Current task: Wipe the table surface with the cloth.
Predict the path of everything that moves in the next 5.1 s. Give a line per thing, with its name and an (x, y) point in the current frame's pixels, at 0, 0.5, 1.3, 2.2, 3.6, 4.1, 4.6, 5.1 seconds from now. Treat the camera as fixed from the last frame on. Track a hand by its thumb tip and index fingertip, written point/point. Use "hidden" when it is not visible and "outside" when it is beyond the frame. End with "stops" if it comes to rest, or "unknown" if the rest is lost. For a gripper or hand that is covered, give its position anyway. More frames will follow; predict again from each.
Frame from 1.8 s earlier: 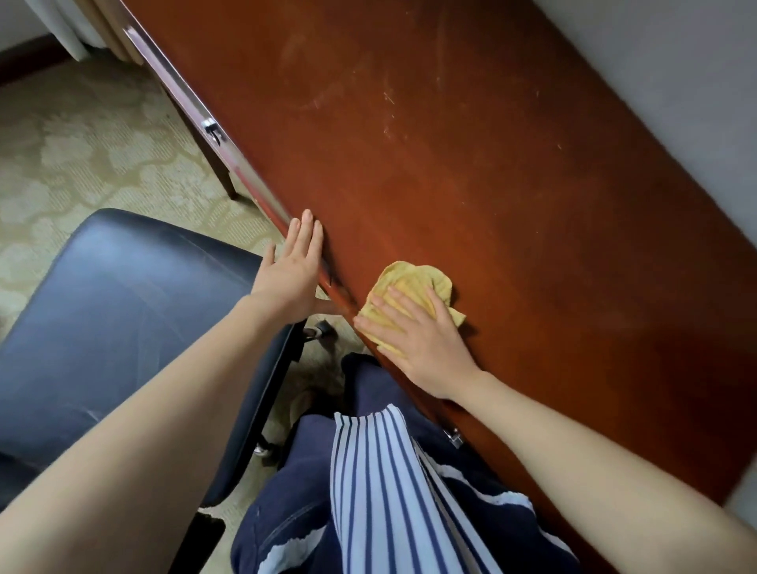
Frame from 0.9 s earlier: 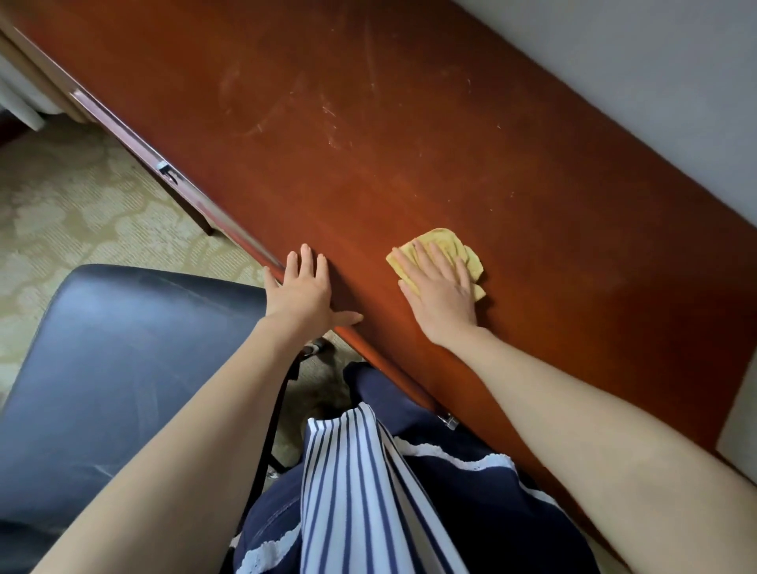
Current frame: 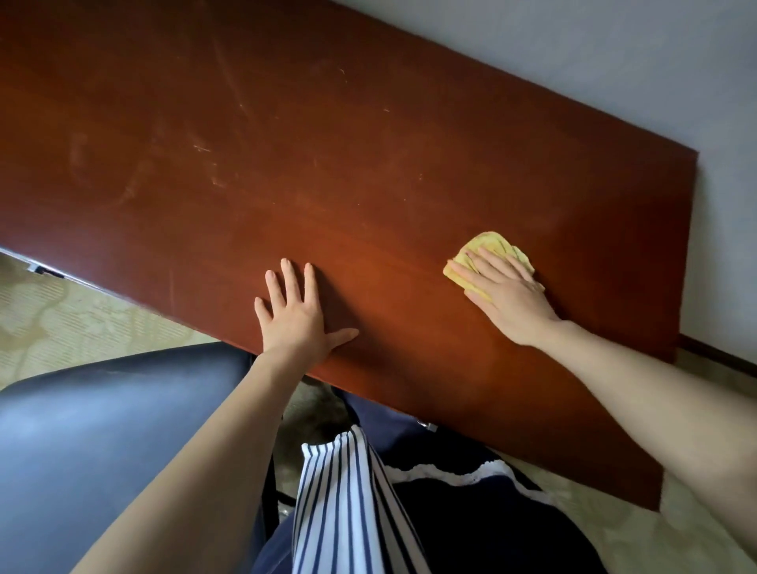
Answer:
yellow cloth: (488, 265) (399, 291) (477, 204) (455, 300) (411, 251) (417, 110) (329, 143) (384, 208)
left hand: (358, 325)/(304, 258) (350, 314)/(307, 257) (350, 333)/(308, 255) (348, 333)/(305, 256) (287, 237)/(256, 208) (264, 225)/(236, 200) (272, 217)/(240, 193) (276, 217)/(245, 195)
right hand: (468, 288)/(454, 256) (365, 326)/(350, 297) (450, 215)/(443, 188) (437, 337)/(416, 308) (407, 287)/(377, 272) (390, 130)/(377, 106) (299, 172)/(283, 146) (366, 241)/(348, 220)

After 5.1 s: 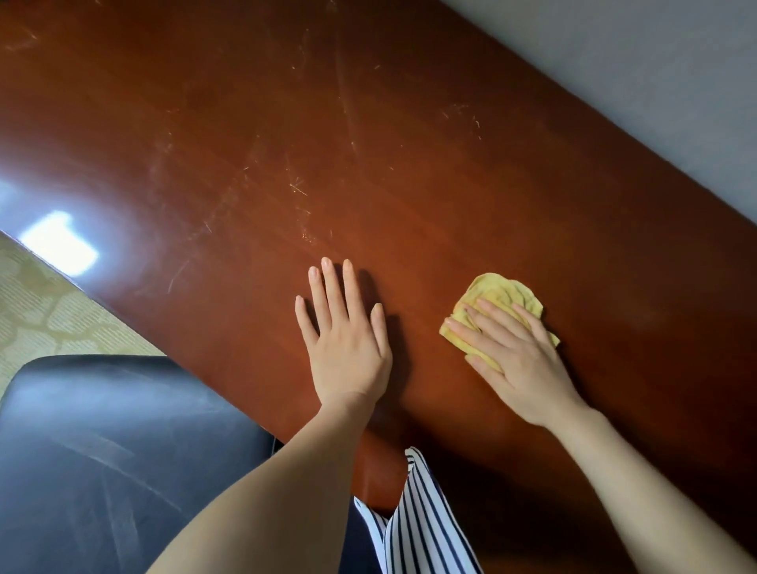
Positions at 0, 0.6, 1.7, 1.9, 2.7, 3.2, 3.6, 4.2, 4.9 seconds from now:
yellow cloth: (499, 320) (506, 212) (666, 268) (675, 213) (544, 177) (579, 109) (479, 83) (642, 175) (597, 220)
left hand: (370, 303)/(339, 263) (374, 302)/(345, 261) (498, 226)/(483, 184) (502, 228)/(494, 186) (492, 227)/(475, 186) stops
right hand: (467, 353)/(448, 317) (463, 209)/(455, 185) (628, 266)/(629, 239) (638, 201)/(642, 176) (516, 208)/(497, 180) (546, 120)/(537, 91) (436, 96)/(425, 69) (604, 186)/(600, 157) (551, 233)/(548, 201)

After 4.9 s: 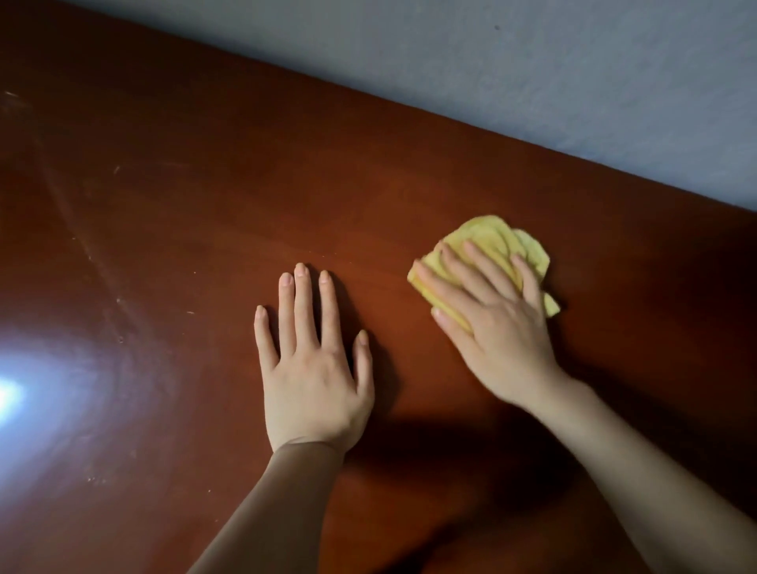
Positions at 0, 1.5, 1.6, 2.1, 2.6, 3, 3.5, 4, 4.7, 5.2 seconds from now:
yellow cloth: (484, 272) (464, 351) (494, 375) (654, 224) (456, 245) (437, 362) (425, 513) (408, 421) (294, 484) outside
left hand: (356, 328)/(318, 274) (360, 329)/(319, 273) (358, 328)/(317, 272) (365, 328)/(323, 273) (363, 328)/(322, 273) (359, 323)/(324, 264) (382, 336)/(337, 270) (280, 497)/(226, 433) outside outside
right hand: (436, 306)/(419, 262) (421, 393)/(400, 353) (460, 418)/(436, 374) (624, 231)/(626, 195) (411, 269)/(407, 224) (392, 385)/(388, 335) (378, 559)/(369, 491) (405, 466)/(373, 434) (270, 530)/(244, 474) outside

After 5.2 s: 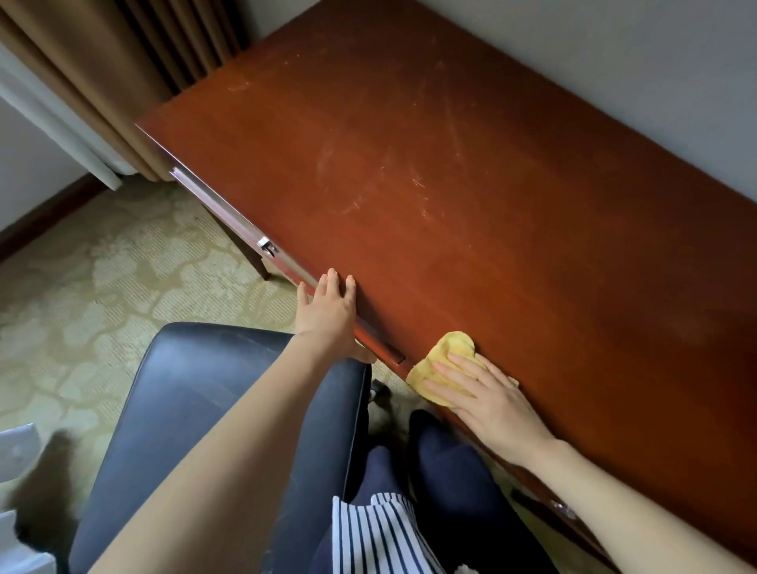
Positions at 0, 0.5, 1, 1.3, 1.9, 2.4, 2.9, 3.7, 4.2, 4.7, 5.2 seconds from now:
yellow cloth: (451, 369) (481, 223) (407, 278) (436, 347) (469, 244) (414, 216) (439, 332) (550, 145) (490, 195) (523, 320) (605, 199)
left hand: (374, 359)/(350, 269) (378, 351)/(348, 269) (367, 359)/(344, 269) (369, 358)/(346, 268) (372, 357)/(348, 270) (357, 337)/(346, 268) (386, 292)/(373, 252) (446, 289)/(427, 231) (440, 271)/(424, 231) (462, 313)/(421, 232) (465, 314)/(428, 230)
right hand: (454, 402)/(426, 381) (477, 241)/(464, 219) (400, 303)/(380, 280) (443, 373)/(414, 366) (482, 270)/(456, 249) (402, 237)/(388, 213) (454, 349)/(429, 359) (547, 160)/(534, 140) (483, 213)/(467, 196) (534, 345)/(505, 334) (603, 220)/(589, 198)

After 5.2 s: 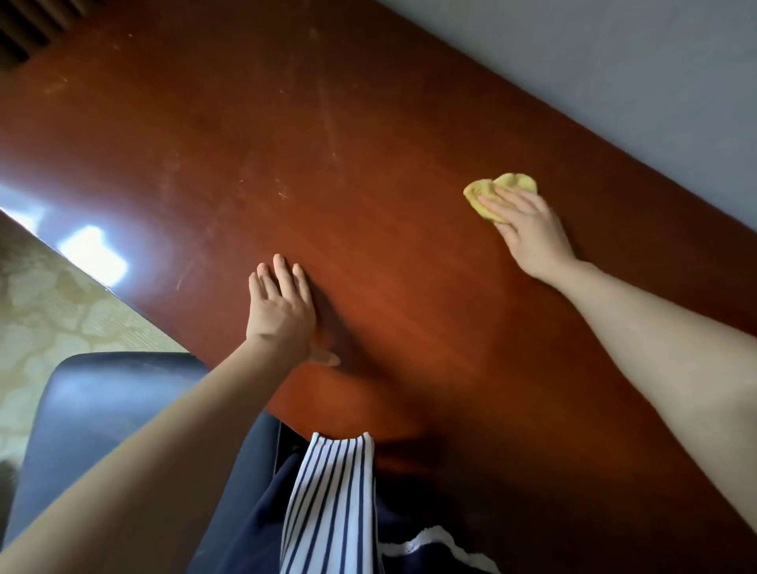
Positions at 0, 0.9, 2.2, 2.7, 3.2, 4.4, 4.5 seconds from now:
yellow cloth: (502, 199) (392, 266) (488, 295) (542, 282) (448, 318) (564, 509) (561, 507)
left hand: (341, 353)/(291, 260) (336, 356)/(287, 261) (335, 333)/(295, 260) (353, 308)/(296, 261) (379, 331)/(381, 256) (389, 430)/(413, 330) (386, 433)/(412, 331)
right hand: (500, 224)/(485, 197) (384, 289)/(362, 262) (511, 270)/(496, 229) (568, 252)/(547, 213) (470, 300)/(469, 278) (551, 529)/(553, 491) (544, 529)/(547, 492)

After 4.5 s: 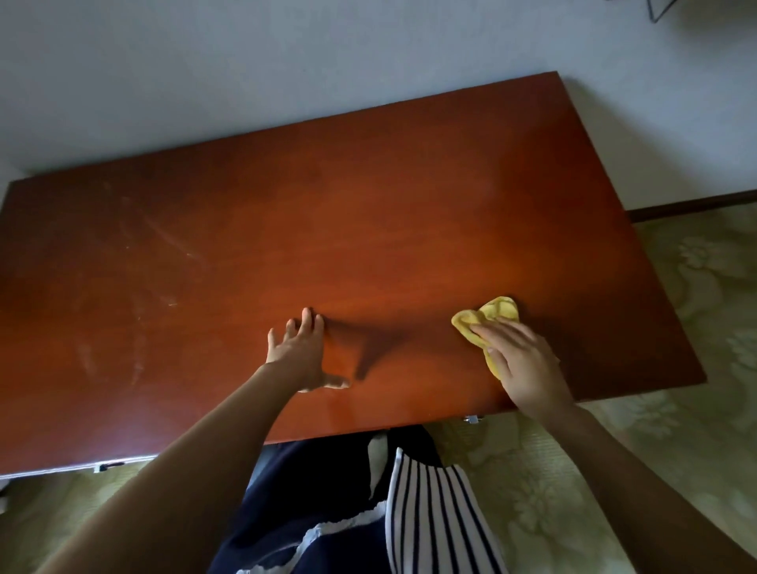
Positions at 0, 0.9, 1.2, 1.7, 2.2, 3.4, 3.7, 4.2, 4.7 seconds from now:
yellow cloth: (490, 329) (429, 288) (314, 257) (211, 292) (302, 279) (212, 257) (230, 188) (203, 202) (175, 312)
left hand: (349, 385)/(317, 309) (310, 337)/(317, 302) (216, 314)/(228, 273) (171, 325)/(163, 264) (168, 339)/(142, 278) (132, 304)/(150, 264) (131, 297)/(150, 266) (117, 294)/(146, 262) (112, 302)/(135, 273)
right hand: (493, 352)/(475, 328) (415, 308)/(407, 283) (303, 279)/(296, 258) (198, 318)/(182, 308) (317, 307)/(288, 292) (217, 282)/(199, 267) (232, 207)/(219, 191) (196, 221)/(183, 208) (163, 333)/(152, 310)

